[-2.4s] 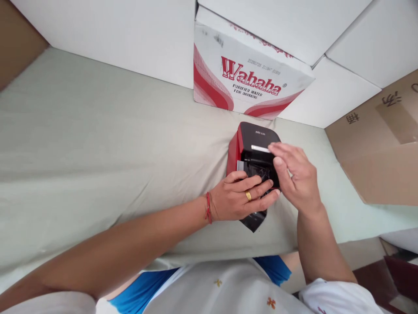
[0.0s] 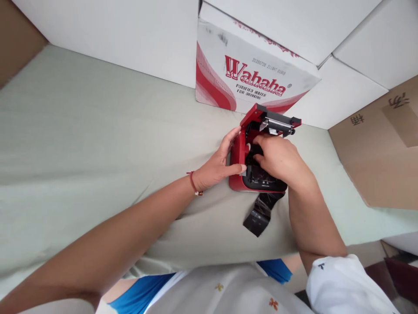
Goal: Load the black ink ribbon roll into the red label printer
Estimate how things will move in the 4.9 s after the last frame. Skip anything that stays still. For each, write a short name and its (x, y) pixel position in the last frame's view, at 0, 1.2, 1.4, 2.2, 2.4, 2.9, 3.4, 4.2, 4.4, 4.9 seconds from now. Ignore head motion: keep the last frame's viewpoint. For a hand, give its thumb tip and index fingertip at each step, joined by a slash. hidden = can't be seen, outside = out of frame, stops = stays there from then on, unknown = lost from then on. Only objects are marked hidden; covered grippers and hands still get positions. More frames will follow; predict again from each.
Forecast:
red label printer's black-topped hinged lid: (269, 120) (269, 120) (269, 120) (269, 120) (269, 120) (269, 120) (262, 138) (270, 122) stops
black ink ribbon roll: (255, 151) (300, 188) (313, 198) stops
black ink ribbon roll: (263, 209) (305, 189) (284, 157) (255, 155) stops
left hand: (248, 171)/(242, 126) (247, 168)/(244, 131) (247, 168)/(244, 131) (247, 167)/(245, 131) (246, 165)/(246, 135) (253, 193)/(272, 191) (252, 190)/(268, 194) (245, 167)/(238, 132) (247, 170)/(242, 127) (238, 153)/(236, 132)
right hand: (260, 156)/(254, 151) (303, 194)/(294, 181) (287, 164)/(279, 151) (262, 161)/(254, 153) (268, 195)/(259, 185) (281, 178)/(269, 167) (280, 149)/(268, 139) (273, 197)/(261, 188) (272, 200)/(261, 193) (271, 151)/(265, 156)

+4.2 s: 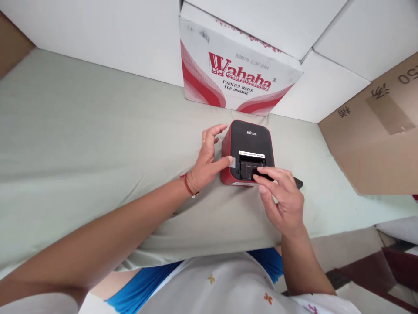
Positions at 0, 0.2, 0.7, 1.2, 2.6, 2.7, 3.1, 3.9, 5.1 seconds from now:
black ink ribbon roll: (297, 183) (297, 183) (297, 183) hidden (294, 180) (292, 181) (294, 171) (247, 141) (250, 164)
black ink ribbon roll: (249, 170) (249, 170) (249, 170) (244, 143) (258, 197) stops
left hand: (234, 159)/(226, 126) (235, 161)/(228, 120) (227, 146)/(225, 127) (221, 149)/(225, 146) (221, 149)/(223, 146) (221, 149)/(223, 146) (220, 146)/(223, 143) (246, 184)/(263, 178) (245, 181)/(256, 181)
right hand: (261, 184)/(249, 176) (260, 188)/(249, 181) (259, 143)/(254, 148) (246, 147)/(244, 141) (291, 183)/(290, 177) (292, 185)/(292, 179) (293, 180)/(287, 167) (250, 143)/(242, 136) (269, 151)/(253, 160)

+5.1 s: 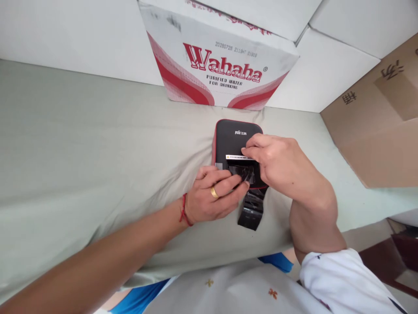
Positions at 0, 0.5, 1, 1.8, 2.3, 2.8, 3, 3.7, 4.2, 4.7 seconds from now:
red label printer's black-topped hinged lid: (239, 140) (245, 112) (245, 112) (245, 112) (245, 112) (245, 112) (245, 112) (245, 112) (242, 111) (240, 133)
black ink ribbon roll: (242, 173) (242, 173) (242, 173) (283, 148) (277, 180) (270, 193) (266, 204) stops
black ink ribbon roll: (252, 208) (252, 208) (252, 208) (252, 208) (252, 208) (275, 167) (246, 144) (235, 141) (240, 175) (240, 175)
left hand: (236, 190)/(248, 190) (223, 168)/(213, 127) (224, 169)/(211, 119) (223, 167)/(217, 126) (214, 155)/(213, 127) (204, 146)/(210, 137) (219, 180)/(221, 156) (242, 197)/(251, 181) (240, 194)/(248, 187) (239, 190)/(245, 190)

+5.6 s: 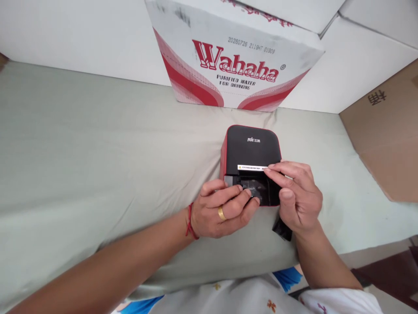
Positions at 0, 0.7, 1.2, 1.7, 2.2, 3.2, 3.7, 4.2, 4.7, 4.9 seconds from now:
red label printer's black-topped hinged lid: (253, 148) (253, 148) (259, 118) stops
black ink ribbon roll: (283, 227) (283, 227) (283, 227) (283, 227) (283, 227) (283, 227) (327, 210) (286, 197) (249, 154) (248, 149)
black ink ribbon roll: (253, 188) (253, 188) (253, 188) (253, 188) (246, 160) (281, 244) stops
left hand: (250, 202)/(255, 206) (240, 200)/(247, 188) (228, 182)/(221, 137) (230, 181)/(221, 130) (233, 180)/(225, 133) (230, 178)/(227, 135) (231, 179)/(228, 135) (240, 222)/(247, 187) (251, 209)/(266, 210) (251, 203)/(268, 210)
right hand: (284, 189)/(261, 170) (270, 184)/(257, 174) (264, 205)/(252, 190) (262, 201)/(249, 196) (258, 158)/(254, 157) (301, 177)/(296, 172) (319, 200)/(316, 193) (288, 179)/(277, 165) (254, 151)/(249, 141) (252, 151)/(244, 140)

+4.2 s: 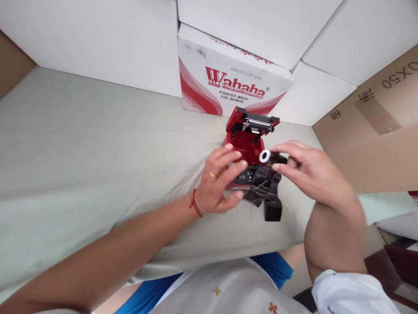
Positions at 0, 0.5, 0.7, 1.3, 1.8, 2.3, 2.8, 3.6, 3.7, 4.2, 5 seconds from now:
red label printer's black-topped hinged lid: (252, 122) (252, 122) (252, 122) (252, 122) (250, 139) (248, 144) (255, 122) stops
black ink ribbon roll: (272, 159) (246, 148) (244, 146) (245, 176) (245, 176) (245, 176) (245, 176) (245, 176) (245, 176) (243, 152) (271, 151)
left hand: (241, 195)/(247, 164) (248, 192)/(260, 189) (247, 189)/(261, 189) (247, 187)/(259, 186) (249, 188)/(258, 187) (249, 187)/(257, 188) (238, 177)/(255, 165) (235, 167)/(216, 129) (235, 166)/(220, 132) (234, 167)/(226, 139) (234, 166)/(227, 139)
right hand: (275, 163)/(266, 156) (249, 148)/(244, 142) (246, 149)/(239, 141) (283, 112)/(275, 104) (260, 160)/(252, 147) (259, 168)/(249, 162) (262, 191)/(254, 182) (265, 190)/(256, 185) (271, 182)/(263, 181) (244, 156)/(242, 159) (267, 156)/(262, 153)

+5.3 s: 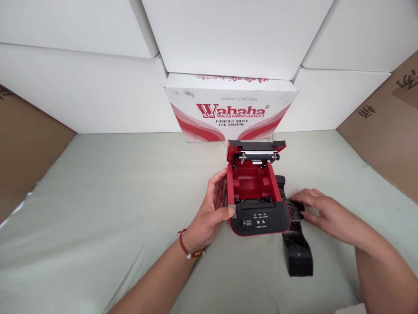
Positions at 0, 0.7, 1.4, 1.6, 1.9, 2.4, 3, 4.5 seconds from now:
black ink ribbon roll: (295, 208) (301, 221) (323, 223) (291, 194) (256, 180) (248, 184) (248, 191) (248, 191)
left hand: (237, 208)/(229, 171) (235, 206)/(228, 172) (235, 207)/(228, 172) (228, 200)/(223, 176) (248, 247)/(266, 233) (250, 236)/(266, 231) (251, 237)/(270, 234) (230, 216)/(218, 183)
right hand: (296, 209)/(288, 205) (297, 218)/(284, 210) (316, 225)/(299, 208) (292, 195)/(277, 183) (260, 181)/(248, 169) (258, 180)/(245, 175) (257, 174)/(246, 178) unknown

